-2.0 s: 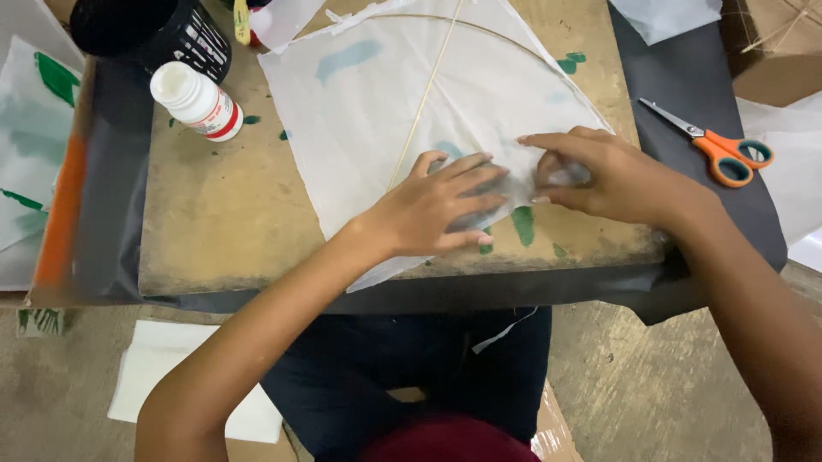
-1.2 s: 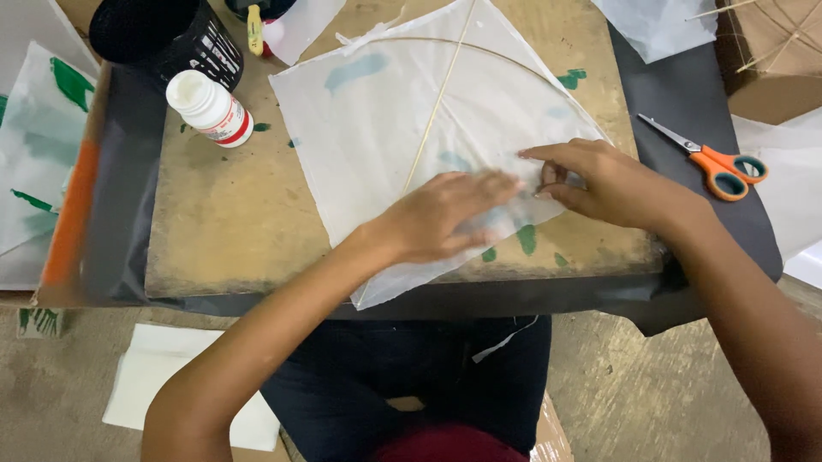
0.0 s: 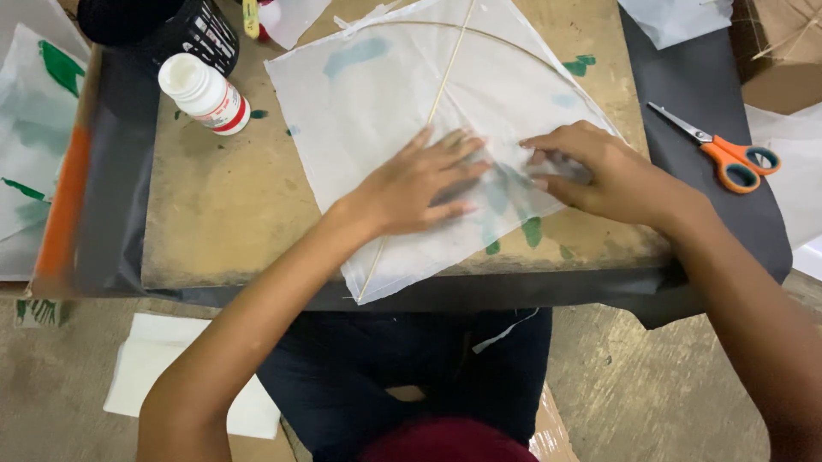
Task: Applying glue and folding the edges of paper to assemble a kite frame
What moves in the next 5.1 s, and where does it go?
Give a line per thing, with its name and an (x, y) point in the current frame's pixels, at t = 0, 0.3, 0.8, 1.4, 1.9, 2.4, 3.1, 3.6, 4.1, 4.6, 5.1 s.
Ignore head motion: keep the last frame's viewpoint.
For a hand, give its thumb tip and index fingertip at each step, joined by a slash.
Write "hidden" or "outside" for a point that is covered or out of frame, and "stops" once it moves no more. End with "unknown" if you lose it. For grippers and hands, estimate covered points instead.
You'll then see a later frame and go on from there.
white paper kite with bamboo frame: (439, 118) (443, 119) (441, 124) (433, 138) stops
white glue jar with red label: (205, 96) (205, 96) (205, 96) (205, 96) (196, 92) (187, 85) (239, 111) (259, 112) (254, 107) (256, 106) (247, 108)
left hand: (478, 210)/(495, 163) (467, 212)/(482, 153) (478, 208)/(487, 149) (354, 141)/(352, 106) (210, 132)/(197, 102) (178, 101)/(139, 68) (238, 134)/(204, 73) (222, 88)/(259, 69) (224, 83)/(255, 62) (228, 83)/(258, 62) (218, 82)/(251, 62)
right hand: (546, 188)/(520, 148) (521, 178)/(501, 139) (541, 151)/(526, 110) (448, 133)/(422, 92) (246, 133)/(201, 103) (214, 106)/(195, 71) (268, 148)/(249, 123) (317, 154)/(286, 117) (319, 150)/(288, 119) (314, 145)/(290, 116) (296, 150)/(279, 119)

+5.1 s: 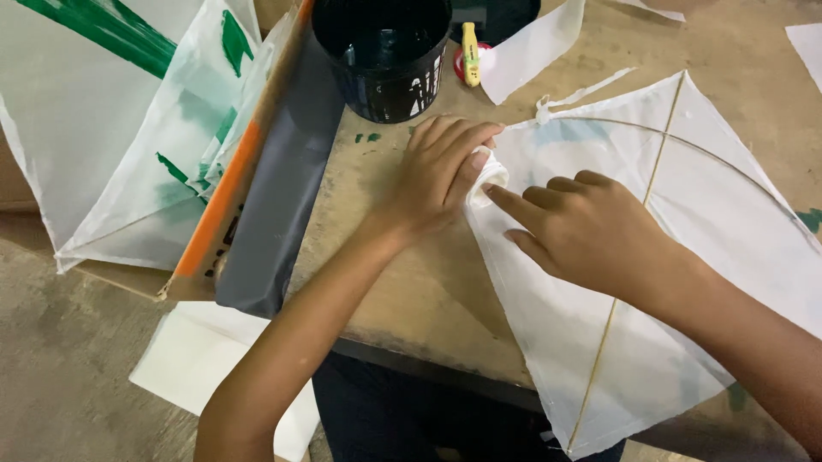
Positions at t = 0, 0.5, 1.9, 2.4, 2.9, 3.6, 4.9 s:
white paper kite with bamboo frame: (636, 246) (636, 246) (596, 248) (590, 278) (536, 300) (543, 306) (543, 306)
white glue jar with red label: (482, 178) (441, 144) (425, 146) stops
left hand: (478, 153)/(502, 131) (408, 113)/(432, 92) (771, 366)/(805, 296) (819, 378)/(798, 287) (755, 348)/(748, 248) (771, 322)/(799, 242) (744, 331)/(802, 271)
right hand: (508, 231)/(495, 191) (563, 225)/(511, 177) outside outside outside (785, 297)/outside outside

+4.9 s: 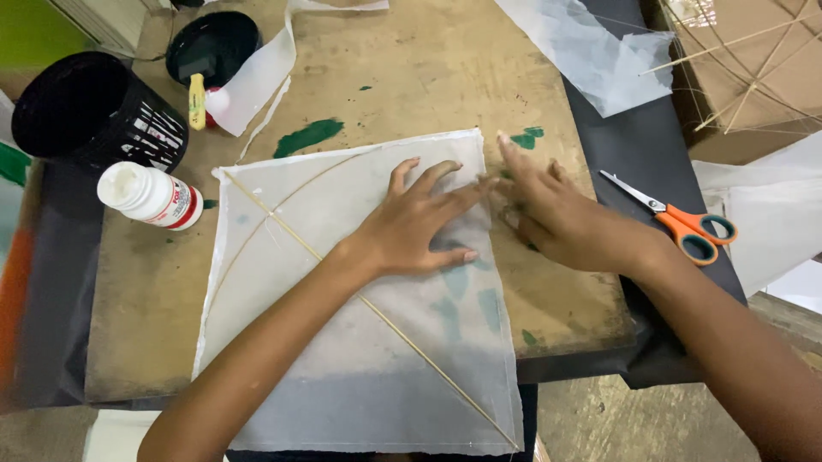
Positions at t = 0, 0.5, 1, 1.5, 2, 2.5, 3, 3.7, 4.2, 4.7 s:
left hand: (475, 256)/(493, 189) (475, 298)/(510, 254) (465, 278)/(492, 266) (471, 274)/(478, 266) (474, 275)/(485, 270) (474, 285)/(478, 260) (467, 270)/(458, 256) (457, 262)/(460, 249) (474, 252)/(476, 227) (468, 239)/(464, 167)
right hand: (519, 221)/(499, 140) (516, 238)/(492, 163) (540, 233)/(503, 156) (549, 223)/(507, 150) (548, 219)/(515, 143) (533, 251)/(487, 188) (522, 235)/(490, 166) (518, 239)/(477, 183) (522, 222)/(498, 150) (518, 208)/(490, 152)

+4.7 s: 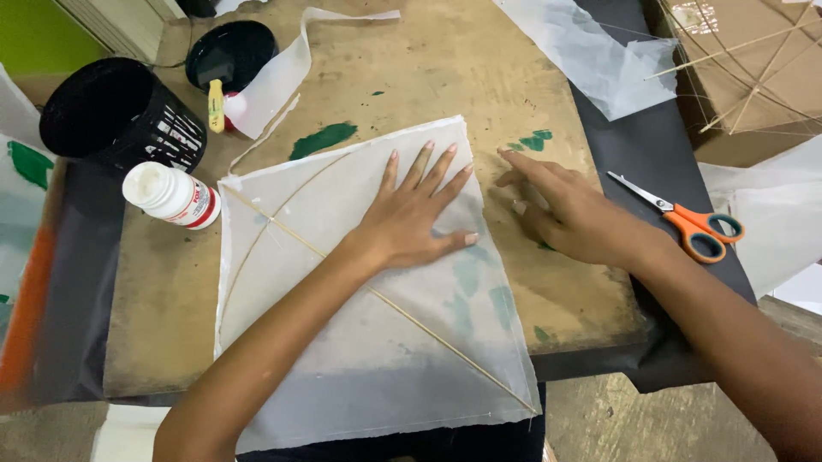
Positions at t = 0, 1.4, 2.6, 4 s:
left hand: (477, 237)/(472, 167) (459, 192)/(445, 127) stops
right hand: (526, 206)/(499, 152) (478, 158)/(459, 133) (493, 205)/(476, 172) (517, 181)/(479, 143)

